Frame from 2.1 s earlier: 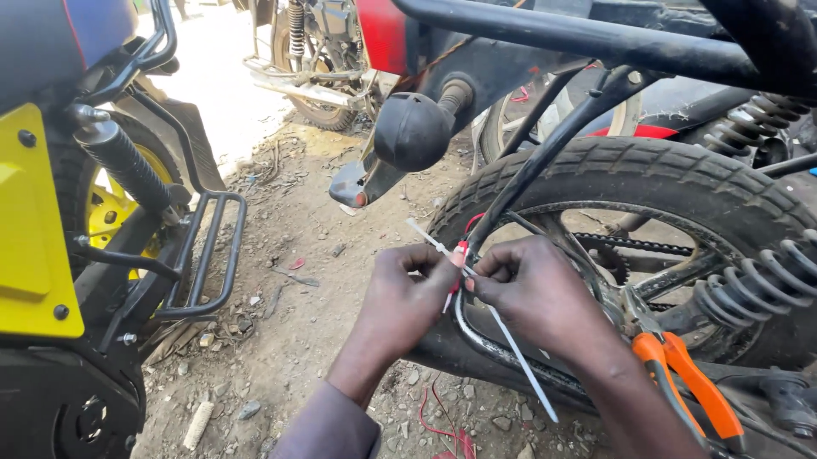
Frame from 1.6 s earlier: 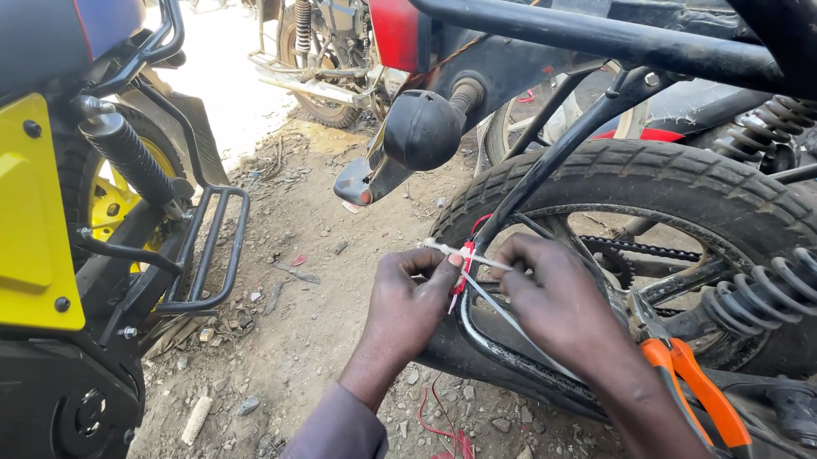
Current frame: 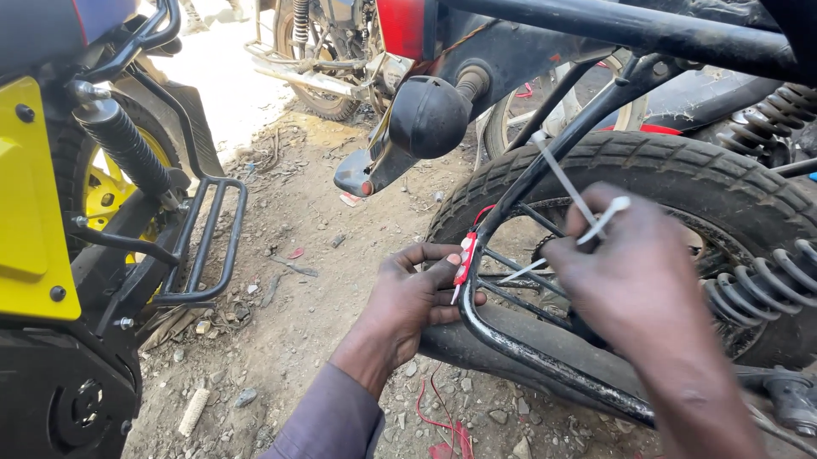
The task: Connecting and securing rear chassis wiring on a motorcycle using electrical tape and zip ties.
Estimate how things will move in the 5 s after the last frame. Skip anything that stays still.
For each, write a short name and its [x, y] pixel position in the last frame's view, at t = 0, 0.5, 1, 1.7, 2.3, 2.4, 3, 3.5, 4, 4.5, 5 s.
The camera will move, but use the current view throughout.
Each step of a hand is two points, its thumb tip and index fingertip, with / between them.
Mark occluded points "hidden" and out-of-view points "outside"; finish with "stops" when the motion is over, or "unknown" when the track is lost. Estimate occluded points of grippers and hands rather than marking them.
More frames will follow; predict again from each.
white zip tie: [574, 242] [514, 250] [474, 235] [468, 233] [467, 236] [466, 236] [466, 247] [468, 246] [487, 234] [460, 229] [453, 230]
white zip tie: [572, 191] [517, 215] [511, 209] [497, 219] [490, 223] [486, 226] [462, 238] [482, 216] [523, 189] [467, 179] [452, 171]
left hand: [461, 257]/[461, 254] [462, 261]/[461, 254] [464, 258]/[458, 255] [465, 255]/[466, 242] [461, 253]/[468, 244] [461, 253]/[468, 244] [465, 255]/[475, 250] [469, 251]/[468, 236] [467, 256]/[473, 257] [469, 254]/[473, 259] [464, 253]/[445, 236]
right hand: [558, 252]/[566, 254] [497, 261]/[490, 269] [491, 235]/[481, 220] [488, 239]/[463, 220] [487, 241]/[464, 226] [483, 242]/[464, 230] [471, 254]/[466, 263] [471, 242]/[461, 239] [500, 216]/[489, 218] [458, 204]/[450, 207] [451, 203]/[434, 207]

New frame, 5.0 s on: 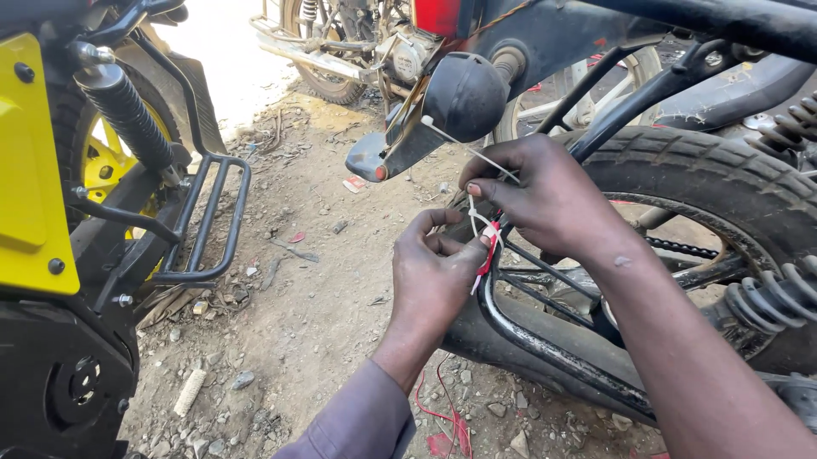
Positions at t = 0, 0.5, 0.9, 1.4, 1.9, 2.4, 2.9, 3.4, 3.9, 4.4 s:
white zip tie: [476, 217] [474, 220] [475, 224] [472, 228] [462, 226] [477, 227] [486, 230] [480, 222] [488, 221] [489, 221]
white zip tie: [479, 154] [517, 172] [513, 205] [504, 208] [483, 234] [527, 175] [483, 174] [497, 134] [541, 138] [541, 147]
red LED strip module: [488, 251] [488, 253] [487, 257] [473, 238] hidden hidden hidden [475, 264] [477, 260] [480, 257]
left hand: [484, 241]/[464, 223] [465, 216]/[479, 222] [470, 217]/[482, 220] [469, 221]/[474, 225] [463, 217]/[466, 226] [474, 222]/[478, 229] [479, 228]/[486, 227] [486, 238]/[484, 231] [492, 251]/[482, 233] [493, 262]/[481, 252]
right hand: [476, 188]/[457, 191] [493, 218]/[479, 204] [492, 236]/[481, 230] [489, 240]/[478, 234] [471, 260]/[458, 261] [480, 226]/[477, 213] [476, 210]/[476, 225] [473, 172]/[480, 179] [500, 170]/[501, 185] [495, 177]/[497, 192]

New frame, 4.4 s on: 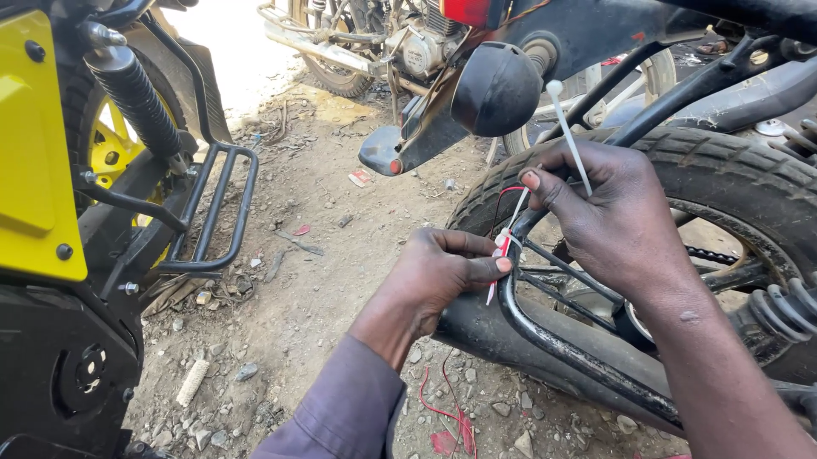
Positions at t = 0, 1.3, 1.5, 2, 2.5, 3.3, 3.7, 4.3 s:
white zip tie: [512, 222] [472, 225] [474, 229] [475, 235] [474, 238] [482, 247] [481, 237] [484, 249]
white zip tie: [573, 147] [514, 190] [494, 213] [494, 210] [488, 216] [485, 218] stops
left hand: [513, 263]/[500, 253] [489, 217]/[500, 246] [488, 222]/[492, 249] [484, 224]/[488, 249] [487, 238]/[469, 253] [464, 249]/[471, 245] [460, 228]/[454, 221] [467, 250]/[475, 250]
right hand: [523, 176]/[525, 192] [488, 252]/[484, 222] [482, 295]/[489, 217] [475, 289]/[483, 242] [488, 279]/[504, 252] stops

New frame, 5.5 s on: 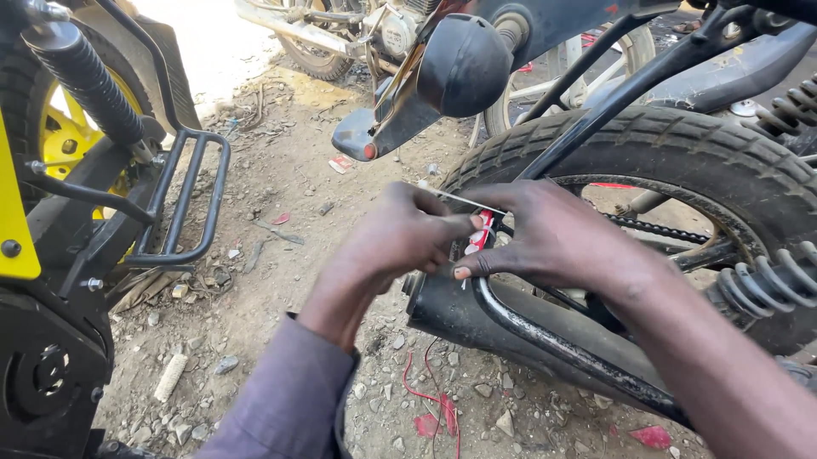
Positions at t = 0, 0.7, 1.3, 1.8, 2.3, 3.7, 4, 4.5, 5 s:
white zip tie: [480, 227] [499, 228] [492, 230] [467, 240] [477, 230] stops
white zip tie: [467, 201] [560, 188] [528, 212] [536, 210] [534, 207] [461, 217] [470, 211] [462, 214] [483, 206]
left hand: [474, 221]/[453, 228] [481, 220]/[472, 235] [490, 218]/[472, 246] [423, 195]/[403, 189] [471, 243]/[475, 246] [462, 239]/[474, 236] [475, 249]/[481, 245] [459, 251]/[460, 253] [469, 249]/[476, 239]
right hand: [456, 283]/[466, 201] [525, 230]/[508, 232] [512, 251]/[495, 246] [521, 253]/[494, 248] [505, 245]/[489, 235] [455, 237]/[459, 227] [467, 239]/[464, 235] [463, 238]/[465, 237] [479, 233]/[466, 241]

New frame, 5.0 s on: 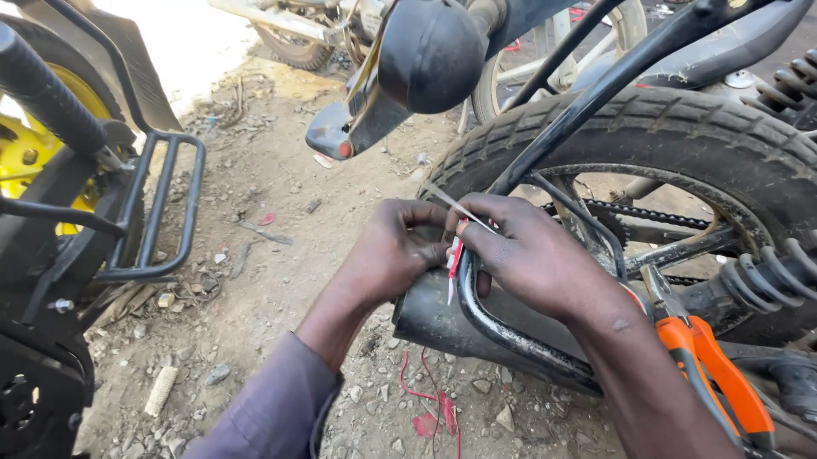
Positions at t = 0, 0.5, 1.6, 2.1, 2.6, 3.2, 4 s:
white zip tie: [465, 212] [473, 217] [563, 215] [552, 229] [492, 274] [470, 264] [458, 262]
left hand: [454, 256]/[461, 244] [469, 236]/[448, 259] [440, 261]/[443, 265] [461, 310]/[453, 304] [407, 239]/[404, 252] [443, 249]/[446, 233] [436, 237]/[463, 229]
right hand: [462, 241]/[449, 251] [486, 240]/[452, 220] [539, 220]/[518, 229] [510, 249]/[494, 232] [510, 246]/[513, 255] [473, 231]/[454, 225] [466, 238]/[467, 229]

